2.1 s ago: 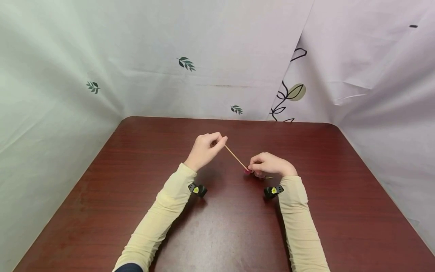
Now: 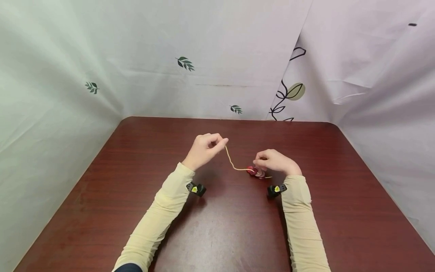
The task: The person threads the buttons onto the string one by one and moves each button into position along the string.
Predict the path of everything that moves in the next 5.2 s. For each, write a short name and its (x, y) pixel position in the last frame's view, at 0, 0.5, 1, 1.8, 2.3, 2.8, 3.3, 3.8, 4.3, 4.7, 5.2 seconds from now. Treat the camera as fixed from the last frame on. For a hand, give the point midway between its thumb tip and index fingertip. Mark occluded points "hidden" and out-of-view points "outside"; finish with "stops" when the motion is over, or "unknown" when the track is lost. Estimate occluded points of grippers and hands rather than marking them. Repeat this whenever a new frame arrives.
yellow string: (235, 168) (236, 170) (255, 166) (261, 166) stops
red button: hidden hidden hidden (252, 169) (251, 169) (249, 170) (247, 171) (238, 172) (234, 175) (233, 174) (233, 171)
left hand: (221, 146) (229, 150) (234, 154) (247, 180) (249, 182) (248, 181) (243, 178) (232, 179) (231, 179) (233, 177) (233, 175)
right hand: (253, 167) (228, 148) (241, 152) (249, 149) (249, 150) (251, 151) (253, 150) (252, 151) stops

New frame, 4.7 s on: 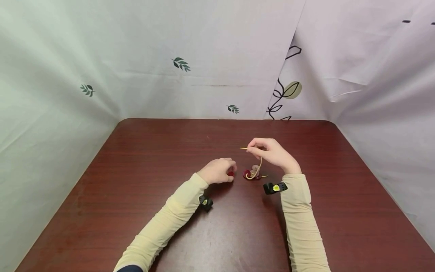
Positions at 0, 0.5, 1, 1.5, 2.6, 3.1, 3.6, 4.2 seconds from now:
red button: (230, 174) (230, 171) (231, 169) (231, 167) (234, 155) stops
left hand: (231, 177) (230, 175) (232, 172) (232, 169) (232, 156) stops
right hand: (246, 153) (246, 153) (246, 155) (245, 157) (242, 160) stops

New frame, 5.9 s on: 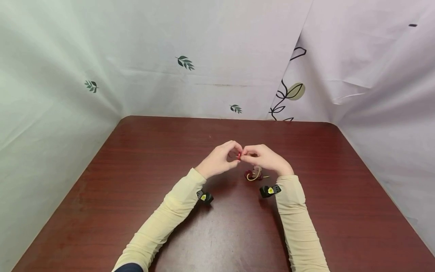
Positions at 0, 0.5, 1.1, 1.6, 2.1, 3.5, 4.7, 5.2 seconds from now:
yellow string: (260, 172) (260, 171) (258, 170) (258, 170) (258, 170) (246, 167) (238, 157) (235, 155)
red button: (239, 156) (241, 156) (242, 153) (241, 155) (241, 155) (243, 161) (245, 168) (244, 170)
left hand: (237, 158) (239, 159) (238, 156) (237, 155) (237, 155) (229, 143) (218, 132) (216, 130)
right hand: (239, 160) (241, 159) (240, 157) (241, 156) (242, 156) (244, 162) (248, 168) (249, 172)

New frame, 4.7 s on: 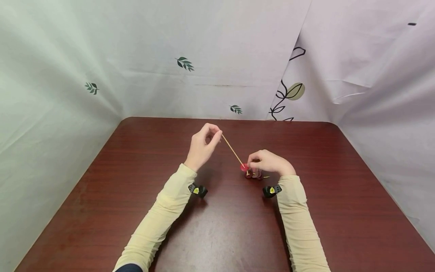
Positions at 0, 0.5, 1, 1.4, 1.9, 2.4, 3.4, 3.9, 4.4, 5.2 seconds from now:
yellow string: (238, 157) (235, 156) (234, 155) (235, 155) (233, 158) (231, 163) (256, 161) (265, 166) stops
left hand: (218, 132) (215, 131) (215, 131) (216, 132) (219, 134) (229, 143) (236, 150) (248, 169) (257, 178) (249, 175)
right hand: (249, 169) (250, 172) (251, 173) (251, 172) (244, 159) (231, 145) (244, 152) (255, 156) stops

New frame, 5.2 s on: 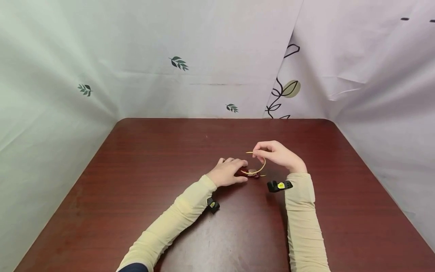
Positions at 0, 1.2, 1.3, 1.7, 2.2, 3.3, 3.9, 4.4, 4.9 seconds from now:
yellow string: (263, 166) (262, 167) (261, 168) (260, 166) (258, 163) (254, 162) stops
pale pink button: hidden (229, 167) (229, 166) (227, 152) (232, 145) (231, 144) (232, 146) (234, 147) (236, 148)
left hand: (245, 174) (229, 172) (228, 170) (227, 152) (232, 146) (231, 146) (232, 147) stops
right hand: (253, 156) (251, 158) (251, 158) (249, 156) (247, 152) (239, 151) stops

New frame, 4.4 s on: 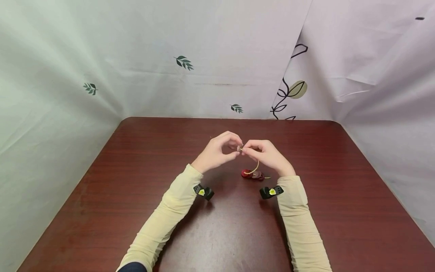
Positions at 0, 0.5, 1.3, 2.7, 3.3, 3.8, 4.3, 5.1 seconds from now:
yellow string: (258, 165) (258, 164) (256, 163) (257, 160) (251, 158) (241, 156) (234, 153) (232, 153)
pale pink button: (239, 149) (240, 149) (243, 149) (243, 148) (245, 151) (243, 158) (243, 165) (242, 171)
left hand: (238, 150) (238, 150) (239, 150) (233, 147) (228, 143) (224, 139) (221, 134) (218, 133)
right hand: (240, 153) (240, 154) (240, 151) (244, 152) (247, 154) (246, 161) (245, 167) (244, 172)

